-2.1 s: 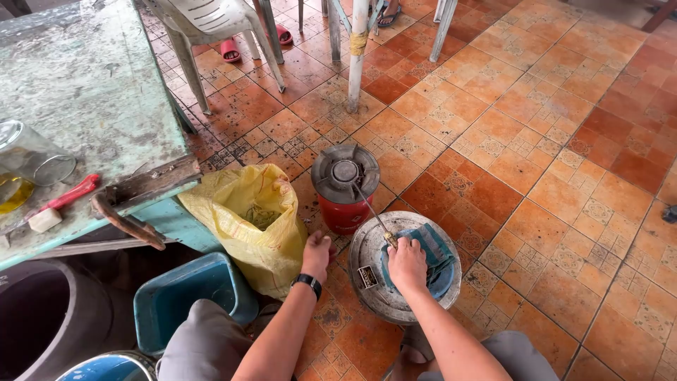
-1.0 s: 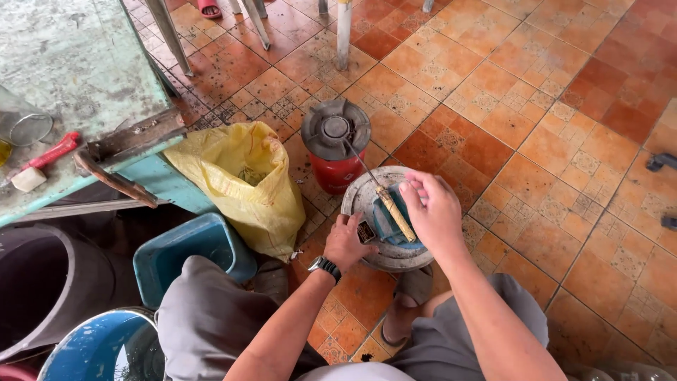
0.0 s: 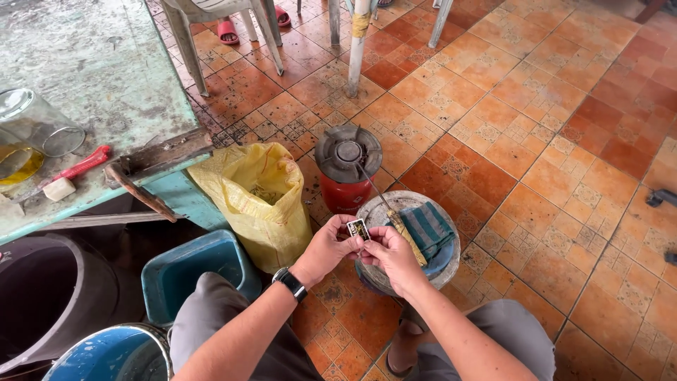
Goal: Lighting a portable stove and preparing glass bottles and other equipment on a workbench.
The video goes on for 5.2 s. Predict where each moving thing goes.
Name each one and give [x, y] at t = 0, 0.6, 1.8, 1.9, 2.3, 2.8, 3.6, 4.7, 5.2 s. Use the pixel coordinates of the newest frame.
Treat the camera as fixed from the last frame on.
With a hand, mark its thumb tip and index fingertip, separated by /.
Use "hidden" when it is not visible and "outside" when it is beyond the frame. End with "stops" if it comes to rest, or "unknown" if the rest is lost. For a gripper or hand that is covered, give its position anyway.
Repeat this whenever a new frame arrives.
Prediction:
small matchbox: [358, 230] [353, 228] [348, 238] [347, 239] [348, 240] [347, 237] [351, 237] [347, 220] [343, 216]
wooden matchstick: hidden hidden hidden hidden hidden [365, 239] [357, 249] [361, 219] [363, 202]
left hand: [367, 239]/[359, 223] [344, 218]/[343, 222] [335, 224]/[333, 232] [335, 224]/[333, 233] [335, 227]/[335, 233] [332, 223]/[336, 223] [341, 227]/[350, 218] [352, 233]/[347, 204] [349, 229]/[336, 199]
right hand: [364, 243]/[367, 233] [358, 235]/[363, 223] [360, 244]/[362, 245] [358, 244]/[362, 247] [361, 246]/[367, 251] [377, 243]/[364, 234] [361, 250]/[359, 239] [361, 219]/[363, 218] [350, 210]/[353, 210]

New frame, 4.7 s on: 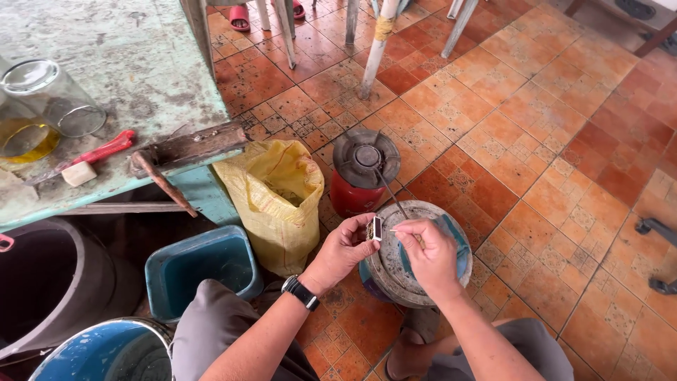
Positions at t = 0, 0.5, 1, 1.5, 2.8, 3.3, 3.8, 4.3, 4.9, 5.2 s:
wooden matchstick: [396, 231] [391, 212] [388, 198] [359, 204] [379, 173] [384, 160] [381, 162] [380, 163] [459, 145] hidden
left hand: [381, 244]/[375, 213] [378, 239]/[363, 207] [354, 218]/[353, 216] [336, 208]/[330, 204] [349, 185]/[347, 187] [349, 188]/[349, 186] [346, 190]/[350, 191] [347, 190]/[350, 191] [338, 193]/[340, 207] [351, 222]/[340, 225]
right hand: [396, 231]/[397, 230] [381, 220]/[383, 220] [396, 197]/[399, 193] [363, 207]/[362, 207] [384, 178]/[388, 177] [388, 162]/[391, 161] [384, 163]/[388, 163] [383, 164]/[387, 163] [462, 154]/[472, 153] [588, 156]/[571, 165]

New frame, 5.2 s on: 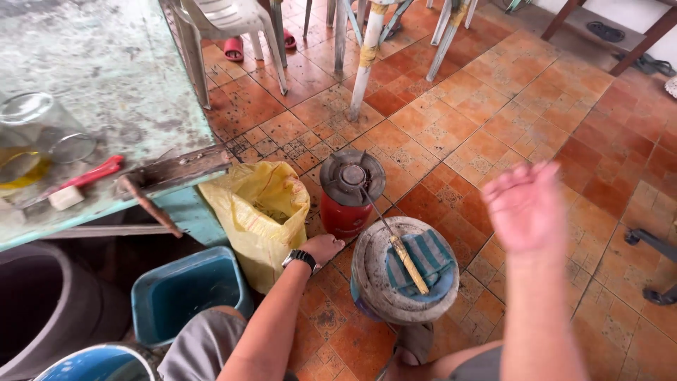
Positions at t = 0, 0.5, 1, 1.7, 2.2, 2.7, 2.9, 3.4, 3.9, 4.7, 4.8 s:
small matchbox: hidden hidden [296, 285] [316, 293] [290, 261] [112, 211] [110, 209] [105, 203] stops
left hand: [342, 239]/[333, 242] [312, 281]/[312, 289] [303, 289]/[305, 279] [324, 297]/[327, 287] [300, 263]/[305, 246] [133, 218]/[113, 180] [123, 210]/[124, 160] [112, 236]/[107, 185] [221, 278]/[229, 275] [291, 281]/[292, 273] [291, 280]/[292, 271]
right hand: [542, 169]/[528, 178] [358, 375]/[363, 374] [366, 352]/[364, 354] [358, 380]/[364, 372] [361, 380]/[358, 365] outside/[360, 361] [363, 380]/[364, 365] [383, 358]/[372, 356] [387, 364]/[377, 358] [409, 271]/[417, 263] [409, 266]/[416, 262]

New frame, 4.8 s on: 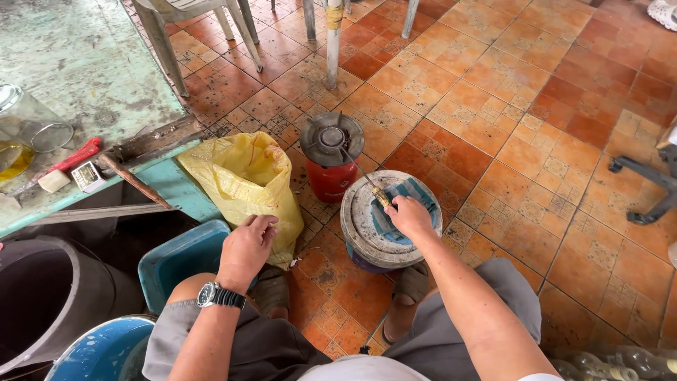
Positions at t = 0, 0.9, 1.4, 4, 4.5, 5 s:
metal rod with wooden handle: [379, 193] [379, 189] [380, 190] [365, 186] stops
right hand: [386, 207]/[394, 204] [385, 204]/[391, 199] [384, 203]/[389, 201] [246, 267]/[242, 252] outside outside

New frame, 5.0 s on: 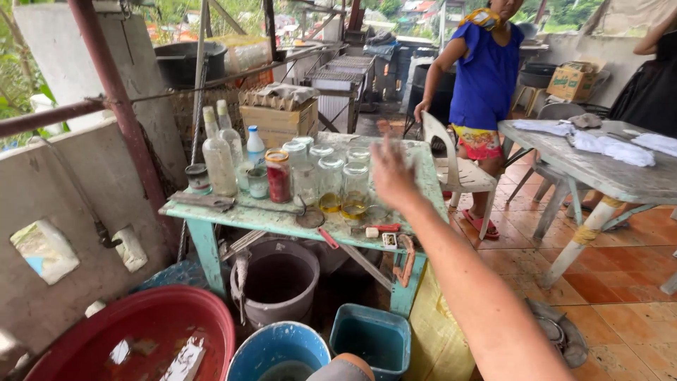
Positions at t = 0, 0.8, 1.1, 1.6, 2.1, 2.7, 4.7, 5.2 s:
round bucket with blue interior: [278, 357] [281, 378] [279, 375] [276, 380] outside outside hidden hidden
left hand: [272, 359]/[262, 355] outside outside outside outside outside unknown
right hand: [369, 182]/[363, 159] [445, 356]/[440, 341] [445, 370]/[441, 357] [451, 372]/[448, 360] [452, 380]/[448, 366] [466, 379]/[461, 367] unknown

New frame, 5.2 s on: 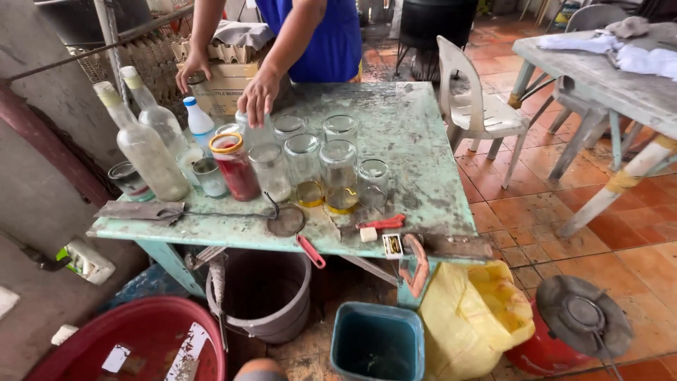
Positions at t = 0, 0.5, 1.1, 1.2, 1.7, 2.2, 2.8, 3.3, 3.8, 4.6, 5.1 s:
twisted black metal hook: [224, 215] [224, 215] [224, 215] [224, 215] [224, 215] [224, 215] [211, 217] [378, 253] [387, 282] [464, 210] [459, 203]
small strainer with red handle: [291, 228] [291, 228] [291, 228] [291, 228] [291, 228] [291, 228] [291, 228] [291, 228] [291, 228] [296, 221] [197, 261]

